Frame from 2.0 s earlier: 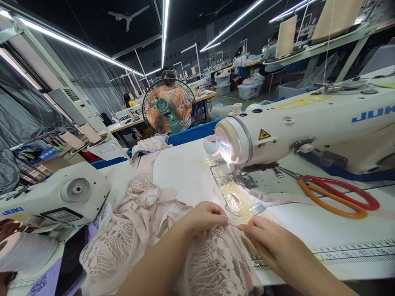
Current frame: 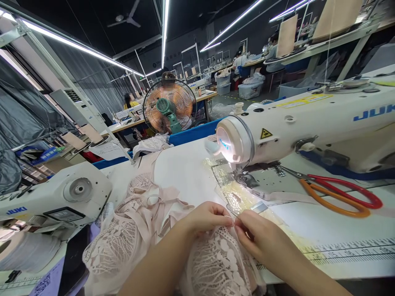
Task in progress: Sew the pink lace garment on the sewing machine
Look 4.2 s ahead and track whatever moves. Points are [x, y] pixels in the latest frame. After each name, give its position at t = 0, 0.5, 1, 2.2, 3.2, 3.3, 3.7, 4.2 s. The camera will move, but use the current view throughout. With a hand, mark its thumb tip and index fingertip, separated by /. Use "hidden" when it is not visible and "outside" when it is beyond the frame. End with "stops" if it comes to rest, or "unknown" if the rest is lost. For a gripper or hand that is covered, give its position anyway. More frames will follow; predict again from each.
pink lace bra: [218, 263] [219, 263] [220, 264] [216, 260] [210, 250] [207, 245] [206, 250] [218, 237]
wooden-handled awl: [236, 216] [244, 215] [242, 210] [239, 225] [231, 212] [221, 204] hidden hidden
left hand: [232, 224]/[230, 225] [234, 224]/[231, 226] [237, 227]/[231, 227] [232, 221]/[227, 222] [216, 204]/[215, 206] [208, 198]/[207, 200] [213, 202]/[211, 203] [215, 194]/[212, 199]
right hand: [238, 224]/[245, 236] [240, 221]/[244, 232] [234, 220]/[242, 228] [245, 229]/[248, 243] [240, 217]/[243, 229] [228, 207]/[231, 218] [210, 223]/[222, 224] [219, 204]/[233, 208]

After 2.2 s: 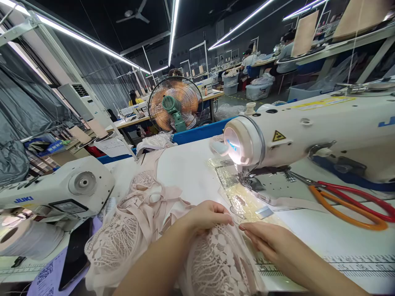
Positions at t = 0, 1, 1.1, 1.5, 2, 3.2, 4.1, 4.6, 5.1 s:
pink lace bra: [217, 261] [211, 251] [209, 245] [207, 250] [221, 239] [227, 230] stops
wooden-handled awl: [242, 228] [234, 214] [224, 206] hidden hidden [229, 197] stops
left hand: [235, 223]/[230, 224] [220, 205]/[218, 207] [212, 198]/[210, 200] [216, 203]/[214, 204] [219, 195]/[215, 200] [225, 196]/[224, 200] [230, 199]/[225, 201] [227, 197]/[222, 199] [225, 198]/[224, 199]
right hand: [249, 233]/[250, 246] [244, 220]/[247, 232] [232, 209]/[235, 220] [213, 224]/[225, 226] [223, 206]/[237, 210] [240, 204]/[236, 211] [232, 199]/[237, 205] [240, 199]/[236, 208] [241, 202]/[235, 211]

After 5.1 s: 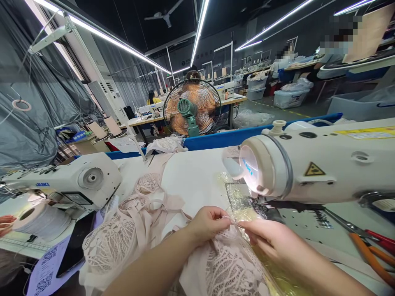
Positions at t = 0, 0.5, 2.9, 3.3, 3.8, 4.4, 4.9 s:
right hand: [250, 232]/[242, 241] [254, 235]/[246, 242] [252, 230]/[240, 232] [247, 230]/[240, 235] unknown

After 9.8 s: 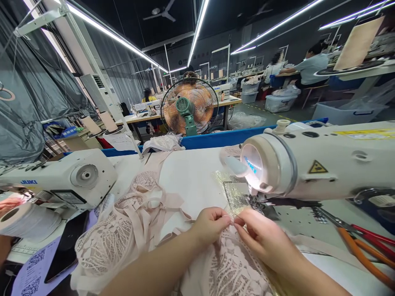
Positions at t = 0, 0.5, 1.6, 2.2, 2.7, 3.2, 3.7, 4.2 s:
left hand: [231, 219]/[229, 225] [228, 218]/[229, 224] [232, 220]/[232, 226] [233, 220]/[233, 226] [234, 222]/[230, 226] [236, 224]/[233, 226] stops
right hand: [239, 222]/[241, 231] [245, 225]/[250, 237] [247, 222]/[243, 229] [244, 219]/[250, 231] [241, 223]/[248, 234] [241, 224]/[248, 234] [252, 230]/[246, 237] [254, 237]/[243, 240]

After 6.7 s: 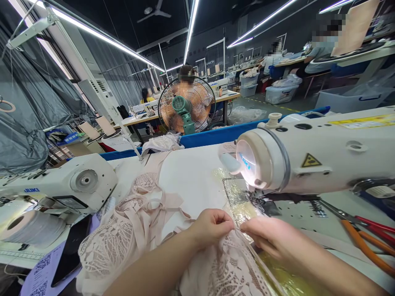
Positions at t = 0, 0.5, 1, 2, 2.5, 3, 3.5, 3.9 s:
right hand: [255, 236]/[247, 239] [257, 234]/[246, 239] [249, 228]/[248, 238] [243, 225]/[249, 235] [242, 223]/[242, 231] [242, 223]/[246, 239] [241, 223]/[243, 233] [241, 224]/[245, 235]

